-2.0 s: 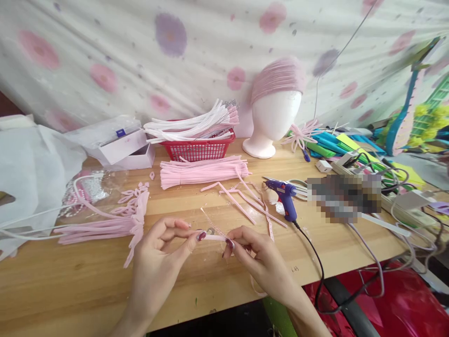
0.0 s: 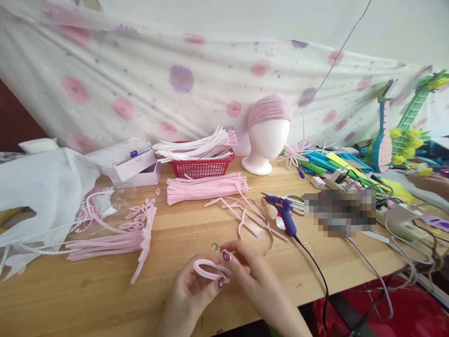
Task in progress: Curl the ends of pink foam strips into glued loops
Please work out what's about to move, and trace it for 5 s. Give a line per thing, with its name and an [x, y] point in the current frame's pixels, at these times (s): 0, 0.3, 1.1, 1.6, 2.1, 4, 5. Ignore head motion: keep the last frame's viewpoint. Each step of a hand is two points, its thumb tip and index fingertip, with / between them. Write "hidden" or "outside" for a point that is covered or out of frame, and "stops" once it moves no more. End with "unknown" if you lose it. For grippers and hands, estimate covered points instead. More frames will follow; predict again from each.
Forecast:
pink foam strip: [213, 271] [213, 275] [218, 284] [217, 288] [217, 283] [230, 258] [229, 250]
left hand: [226, 273]/[220, 264] [228, 278]/[218, 271] [206, 270]/[206, 264] [203, 268]/[201, 265] [200, 268]/[196, 265] [329, 314]/[334, 303] [219, 246]/[221, 250]
right hand: [227, 246]/[222, 249] [227, 268]/[225, 291] [226, 286]/[225, 308] [222, 309]/[212, 313] [225, 291]/[218, 310] [236, 264]/[233, 290] [233, 249]/[235, 265]

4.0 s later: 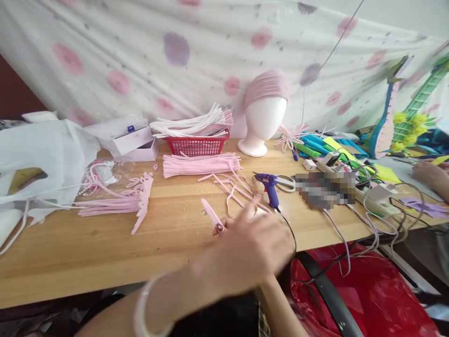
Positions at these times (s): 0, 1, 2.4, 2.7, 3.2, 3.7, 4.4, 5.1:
pink foam strip: [214, 218] [214, 212] [224, 214] [222, 217] [218, 213] [223, 216] [222, 215] [223, 223]
left hand: [282, 251]/[290, 247] [206, 208]/[208, 214] [217, 211]/[217, 218] [216, 216]/[214, 224] [217, 211]/[213, 217] [216, 215]/[214, 223] [219, 211]/[218, 221] [221, 220]/[218, 231]
right hand: [219, 223]/[215, 241] [217, 211]/[218, 223] [228, 216]/[230, 222] [227, 219]/[229, 223] [223, 221]/[225, 230] [227, 217]/[230, 222] [227, 220]/[230, 229] [227, 230]/[229, 237]

